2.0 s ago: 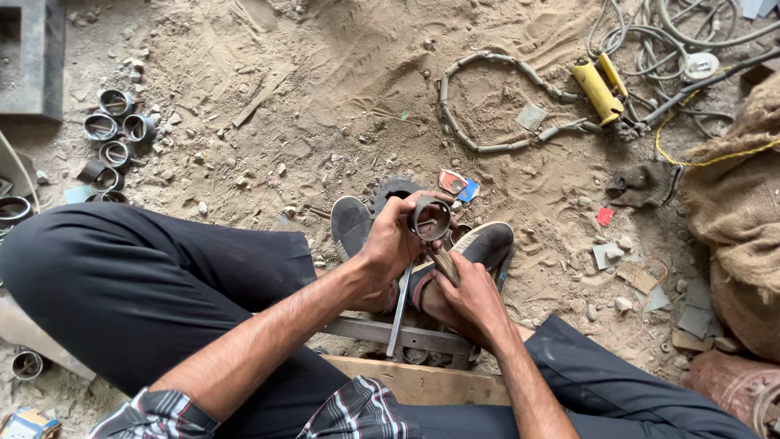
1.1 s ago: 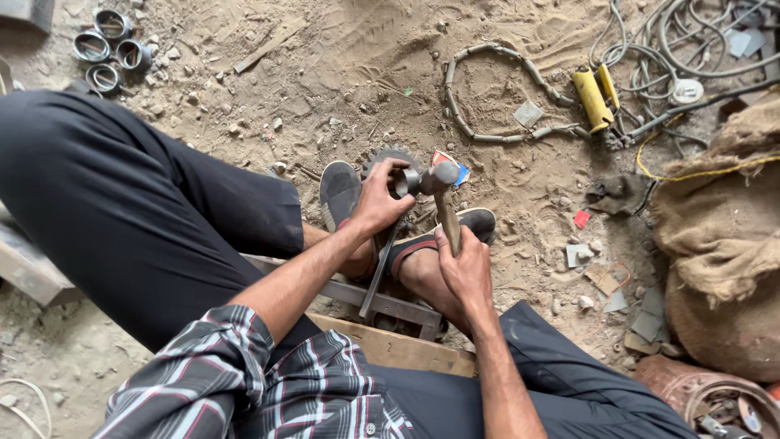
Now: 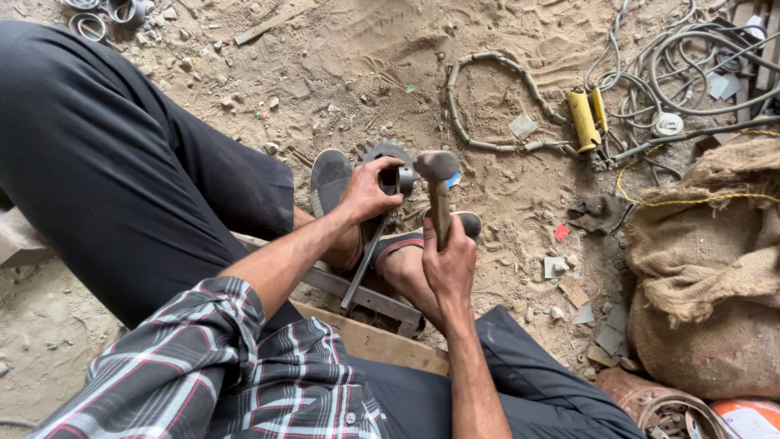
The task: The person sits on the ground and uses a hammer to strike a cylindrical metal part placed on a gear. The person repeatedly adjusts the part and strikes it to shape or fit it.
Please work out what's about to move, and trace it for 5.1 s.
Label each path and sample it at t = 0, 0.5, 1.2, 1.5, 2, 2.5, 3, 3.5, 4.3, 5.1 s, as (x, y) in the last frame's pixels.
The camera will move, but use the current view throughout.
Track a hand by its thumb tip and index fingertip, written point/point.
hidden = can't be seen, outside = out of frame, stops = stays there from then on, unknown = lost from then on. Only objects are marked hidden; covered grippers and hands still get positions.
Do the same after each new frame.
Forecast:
short steel pipe ring: (397, 179) (390, 164) (391, 138) (402, 164) (440, 195) (442, 204) (445, 206) (440, 224) stops
hammer with wooden handle: (439, 193) (427, 203) (435, 197) (440, 199) (449, 213) (442, 180) stops
left hand: (401, 198)/(402, 161) (393, 176)/(387, 139) (402, 143)/(386, 121) (402, 147)/(403, 143) (432, 178)/(441, 188) (435, 168)/(462, 189) (436, 186)/(452, 194) (445, 214)/(445, 212) (440, 213)/(441, 214) (438, 214)/(439, 216)
right hand: (426, 220)/(433, 232) (419, 228)/(429, 237) (422, 227)/(437, 231) (423, 229)/(442, 219) (431, 226)/(448, 205) (459, 213)/(461, 195) (466, 209)/(471, 201) (446, 216)/(455, 209) stops

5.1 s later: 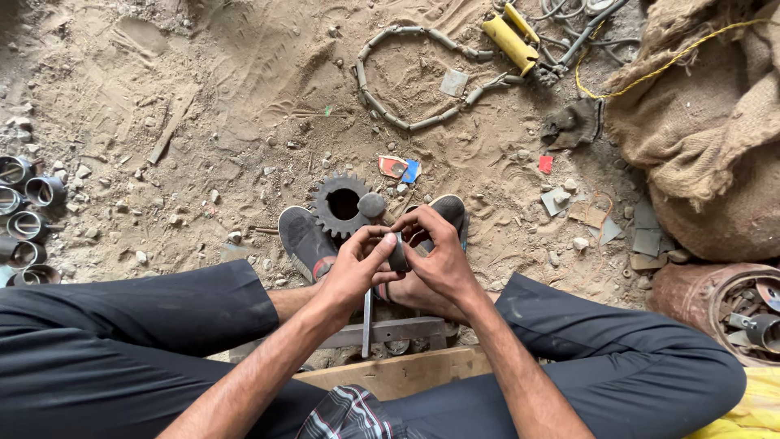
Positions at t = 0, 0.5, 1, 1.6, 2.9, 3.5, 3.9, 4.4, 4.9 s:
short steel pipe ring: (397, 252) (383, 239) (384, 239) (383, 241) (393, 250) (393, 251) (391, 251) (398, 244) (399, 247)
left hand: (389, 238)/(395, 234) (385, 241)/(378, 223) (384, 241)/(377, 222) (384, 243)/(378, 226) (391, 245)/(391, 233) (391, 246)/(390, 233) (387, 245)/(388, 234) (397, 248)/(392, 229) (398, 253)/(396, 227)
right hand: (398, 242)/(397, 227) (398, 234)/(389, 229) (417, 222)/(385, 231) (423, 219)/(387, 239) (397, 248)/(394, 244) (397, 249)/(392, 243) (396, 246)/(391, 240) (403, 246)/(393, 243) (405, 253)/(393, 247)

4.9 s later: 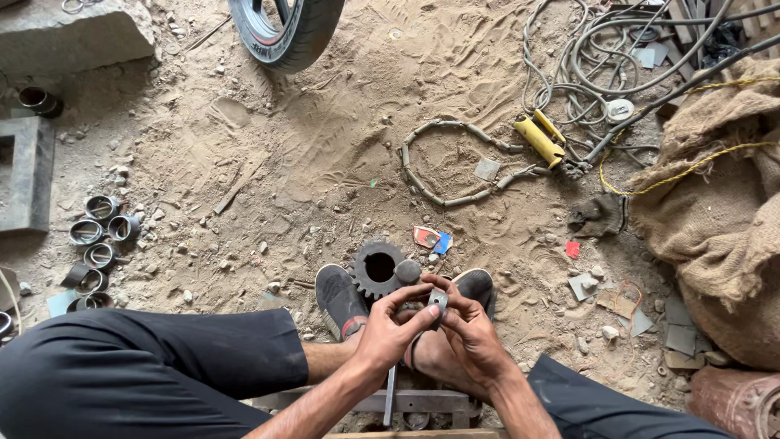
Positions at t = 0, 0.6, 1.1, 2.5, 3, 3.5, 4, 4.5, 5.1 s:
left hand: (436, 311)/(435, 286) (435, 316)/(428, 297) (437, 319)/(432, 297) (436, 317)/(431, 301) (443, 329)/(436, 288) (441, 327)/(432, 296) (444, 327)/(429, 307) (413, 294)/(423, 295) (426, 303)/(434, 295)
right hand: (443, 312)/(432, 304) (441, 316)/(436, 309) (445, 317)/(439, 313) (436, 316)/(436, 308) (446, 310)/(445, 304) (440, 307)/(439, 301) (439, 310)/(442, 306) (444, 297)/(448, 292) (436, 300)/(440, 284)

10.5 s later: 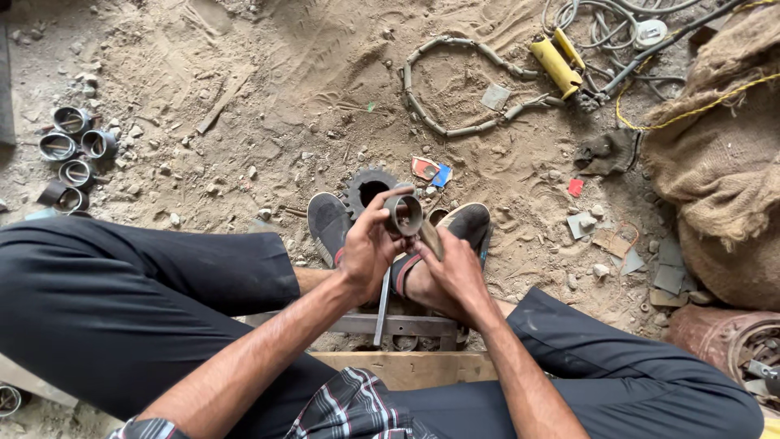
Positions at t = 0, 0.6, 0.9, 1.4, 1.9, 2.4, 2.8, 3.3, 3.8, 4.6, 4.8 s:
short steel pipe ring: (403, 215) (383, 207) (382, 204) (384, 207) (388, 206) (388, 209) (391, 208) (392, 210) (391, 214) (388, 187) (387, 186)
hammer with wooden handle: (429, 237) (445, 202) (433, 221) (426, 224) (427, 223) (420, 217) (415, 218) (417, 220) (419, 212) (451, 212) (455, 213)
left hand: (384, 210)/(408, 190) (390, 229)/(377, 195) (398, 223)/(376, 193) (404, 224)/(380, 196) (403, 224)/(382, 194) (398, 224)/(383, 193) (401, 226)/(383, 189) (397, 225)/(385, 192) (393, 229)/(383, 192) (397, 210)/(387, 168) (399, 202)/(379, 174)
right hand: (420, 245)/(434, 238) (438, 228)/(445, 239) (427, 244)/(440, 248) (420, 247)/(434, 241) (417, 246)/(430, 244) (416, 242)/(430, 241) (411, 243)/(429, 248) (411, 243)/(427, 247) (416, 238)/(430, 246) (448, 230)/(437, 240) (451, 228)/(440, 240)

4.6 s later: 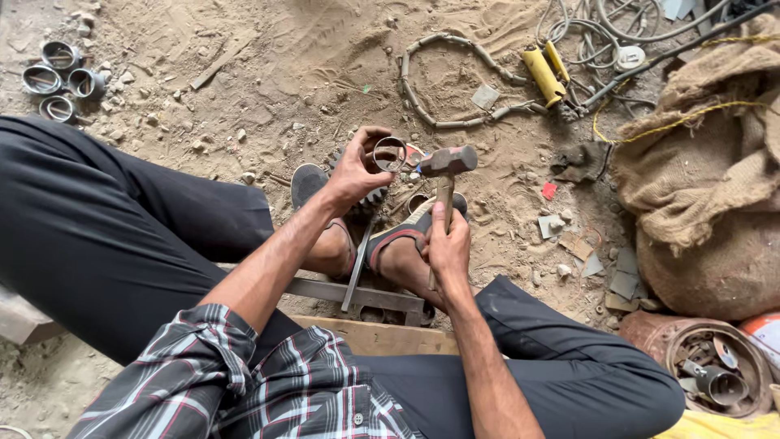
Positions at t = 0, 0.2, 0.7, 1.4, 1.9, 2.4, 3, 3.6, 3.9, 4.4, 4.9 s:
short steel pipe ring: (388, 155) (386, 155) (386, 157) (384, 176) (367, 173) (362, 178) (365, 174) stops
hammer with wooden handle: (445, 188) (448, 189) (427, 193) (421, 189) (406, 187) (397, 192) (401, 188) (400, 184) (402, 180) (399, 182) (398, 189)
left hand: (393, 178)/(389, 137) (395, 172)/(380, 143) (390, 178)/(383, 144) (390, 193)/(381, 158) (388, 193)/(375, 165) (382, 196)/(377, 166) (385, 197)/(378, 162) stops
right hand: (440, 203)/(427, 214) (443, 202)/(430, 214) (421, 207)/(416, 225) (413, 207)/(423, 213) (405, 210)/(417, 207) (401, 212)/(414, 209) (400, 209)/(413, 204) (400, 203)/(415, 204) (403, 203)/(419, 203) (399, 206)/(413, 208) (396, 210)/(412, 209)

